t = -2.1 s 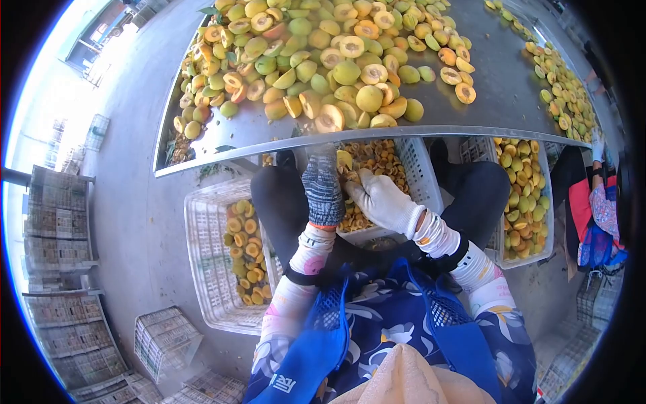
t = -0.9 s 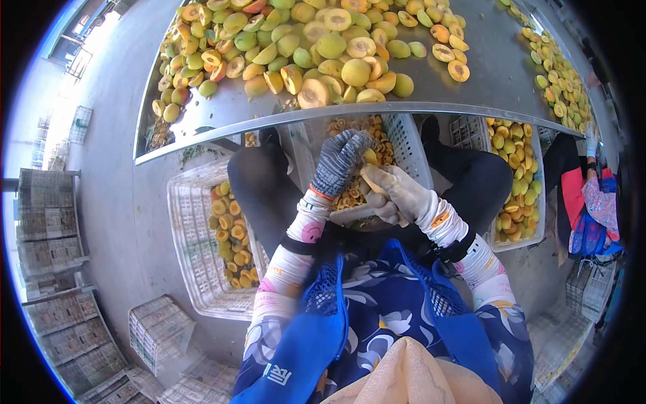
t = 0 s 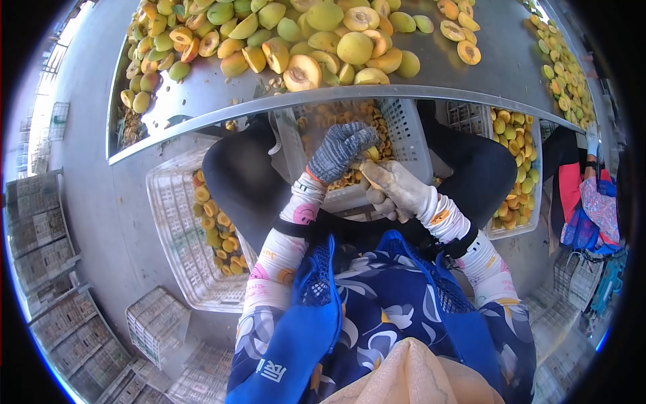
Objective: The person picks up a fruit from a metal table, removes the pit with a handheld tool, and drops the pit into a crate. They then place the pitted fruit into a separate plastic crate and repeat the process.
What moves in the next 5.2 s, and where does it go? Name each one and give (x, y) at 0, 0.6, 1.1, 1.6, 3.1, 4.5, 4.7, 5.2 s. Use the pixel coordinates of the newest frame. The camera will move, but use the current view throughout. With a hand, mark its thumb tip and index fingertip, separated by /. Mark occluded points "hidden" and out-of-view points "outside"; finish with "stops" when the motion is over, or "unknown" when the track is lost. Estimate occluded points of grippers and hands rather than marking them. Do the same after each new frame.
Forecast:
pitting tool with wooden handle: (367, 174) (370, 140) (405, 132) (394, 153) (338, 156) (345, 170) (340, 170) (336, 171)
yellow-green peach half: (370, 154) (348, 128) (184, 189) hidden hidden hidden hidden hidden
orange-yellow peach half: (234, 65) (234, 65) (234, 65) hidden (324, 137) (339, 151) (342, 149) (332, 142)
left hand: (368, 155)/(375, 135) (335, 112)/(342, 104) (190, 197)/(178, 173) (235, 67)/(216, 62) (309, 129)/(311, 116) (320, 139)/(325, 129) (326, 140)/(330, 123) (316, 133)/(319, 117)
right hand: (371, 161)/(369, 189) (378, 148)/(375, 163) (391, 141)/(393, 142) (382, 160)/(384, 156) (339, 174)/(354, 158) (341, 182)/(353, 175) (343, 178)/(346, 195) (339, 181)/(340, 199)

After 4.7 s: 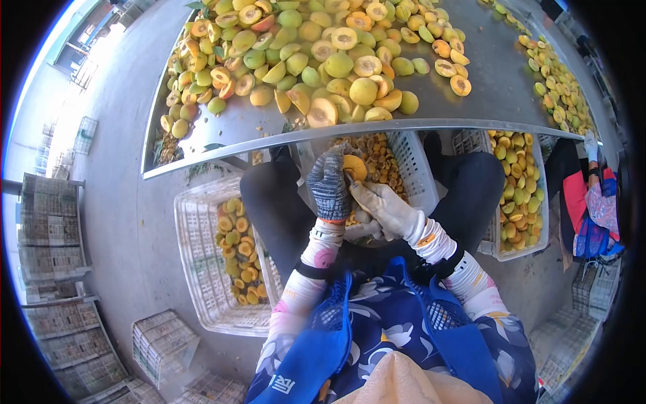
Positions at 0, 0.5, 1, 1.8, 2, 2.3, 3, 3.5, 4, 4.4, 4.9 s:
pitting tool with wooden handle: (352, 184) (349, 183) (378, 174) (374, 183) (361, 188) (378, 179) (359, 160) (353, 158) (357, 169) (369, 185) (383, 172)
orange-yellow peach half: (353, 168) (346, 165) (267, 166) hidden hidden hidden hidden hidden hidden hidden hidden
orange-yellow peach half: (260, 96) (260, 96) (260, 96) (260, 96) (258, 102) (255, 112) (342, 147) (343, 145) (353, 154) (367, 162) (238, 186)
left hand: (341, 162)/(344, 149) (334, 158)/(335, 146) (251, 160)/(256, 146) (262, 101)/(245, 93) (268, 99)/(256, 88) (256, 111)/(248, 102) (325, 141)/(323, 124) (333, 152)/(328, 128) (340, 156)/(342, 135) (361, 158)/(371, 145) (235, 179)/(231, 163)
right hand: (355, 188)/(357, 206) (351, 188)/(353, 207) (379, 185)/(389, 180) (370, 189)/(379, 188) (359, 194)/(370, 190) (375, 186)/(383, 188) (354, 174)/(369, 169) (353, 171)/(363, 168) (352, 178)/(355, 186) (373, 173)/(366, 198) (380, 182)/(385, 182)

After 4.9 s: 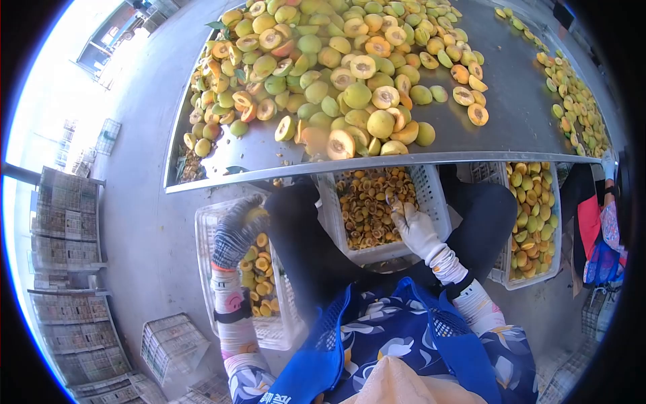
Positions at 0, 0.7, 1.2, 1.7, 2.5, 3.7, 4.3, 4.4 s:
pitting tool with wooden handle: (396, 205) (370, 220) (400, 200) (360, 200) (360, 217) (378, 223) (392, 203) (382, 211)
yellow peach half: (286, 128) (281, 143) (277, 153) (341, 195) (355, 199) (375, 204) (324, 191) (300, 194)
left hand: (254, 211)/(251, 195) (295, 129)/(280, 119) (273, 144)/(291, 142) (338, 187)/(327, 165) (346, 189)/(344, 173) (375, 194)/(379, 181) (313, 180)/(319, 169) (274, 182)/(297, 176)
right hand: (392, 215)/(398, 214) (367, 228)/(378, 225) (396, 212)/(400, 207) (356, 214)/(373, 208) (356, 216)/(358, 232) (386, 211)/(377, 237) (395, 195)/(383, 217) (386, 216)/(380, 231)

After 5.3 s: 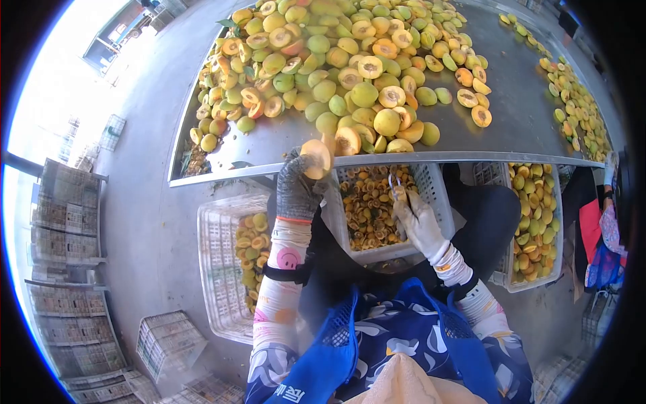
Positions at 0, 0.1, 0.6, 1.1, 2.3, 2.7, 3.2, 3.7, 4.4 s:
pitting tool with wooden handle: (398, 190) (397, 173) (402, 203) (374, 207) (370, 204) (366, 197) (356, 194) (358, 195) (358, 205)
small orange peach half: (315, 159) (354, 177) (353, 195) (363, 197) (359, 196) (363, 188) (347, 187) (356, 187) (354, 192)
left hand: (311, 164)/(311, 148) (342, 166)/(348, 156) (328, 176)/(351, 172) (353, 183)/(359, 174) (342, 175)/(355, 170) (354, 192)/(354, 173) (334, 175)/(340, 167) (345, 185)/(345, 171) (353, 188)/(349, 174)
right hand: (394, 208)/(395, 198) (391, 187)/(393, 173) (399, 212)/(398, 218) (373, 220)/(386, 211) (369, 214)/(384, 208) (364, 208)/(379, 202) (352, 201)/(367, 198) (355, 203)/(368, 198) (354, 203)/(358, 218)

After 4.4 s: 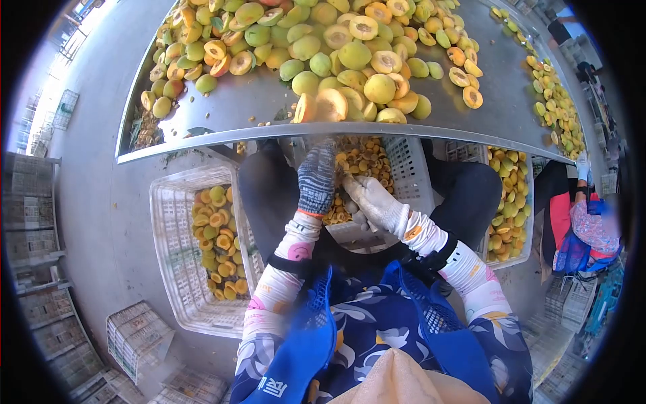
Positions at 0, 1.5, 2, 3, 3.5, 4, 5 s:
pitting tool with wooden handle: (347, 181) (389, 180) (394, 168) (400, 183) (378, 174) (379, 182) (378, 192)
orange peach half: (304, 109) (304, 109) (304, 109) (372, 159) (369, 159) (366, 157) hidden
left hand: (339, 160)/(335, 143) (348, 156)/(343, 146) (188, 243)/(179, 228) (363, 135)/(363, 123) (356, 155)/(358, 132) (372, 160)/(363, 137) (276, 139)/(264, 104)
right hand: (343, 179)/(346, 196) (399, 170)/(388, 192) (391, 175)/(388, 184) (402, 194)/(407, 189) (378, 190)/(389, 178) (373, 186)/(377, 187) (377, 198)/(386, 193)

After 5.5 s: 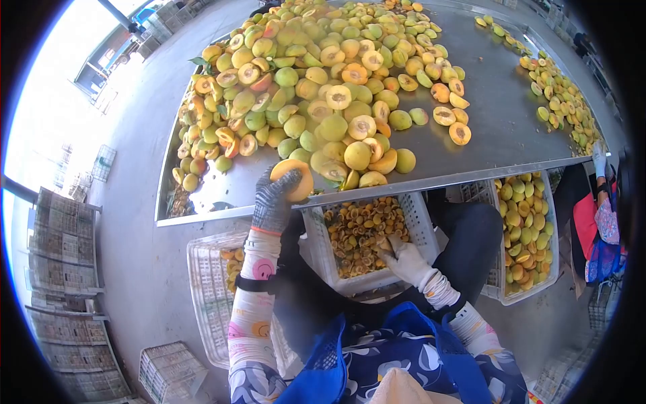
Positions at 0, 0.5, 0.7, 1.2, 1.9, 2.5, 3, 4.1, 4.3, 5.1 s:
pitting tool with wooden handle: (383, 243) (350, 237) (348, 236) (340, 233) (340, 258) (338, 268) (333, 288) (382, 252) (387, 250) (325, 245)
large orange peach half: (293, 180) (333, 224) (334, 225) (328, 222) (340, 235) (338, 242) (340, 254) hidden hidden hidden
green peach half: (300, 157) (300, 157) (300, 157) (300, 157) (300, 157) (300, 157) (300, 157) (268, 183) (260, 189) (316, 229)
left hand: (299, 173)/(298, 166) (308, 222)/(320, 204) (313, 223)/(320, 205) (315, 218)/(315, 207) (330, 224)/(338, 215) (323, 231)/(330, 221) (319, 244)/(331, 232) (301, 177)/(291, 153) (262, 194)/(264, 174) (310, 229)/(299, 213)
right hand: (380, 252)/(387, 242) (346, 248)/(360, 245) (344, 245)/(356, 247) (335, 239)/(344, 244) (339, 248)/(342, 269) (337, 257)/(338, 279) (343, 276)/(333, 301) (379, 260)/(387, 258) (383, 256)/(386, 254) (324, 255)/(338, 254)

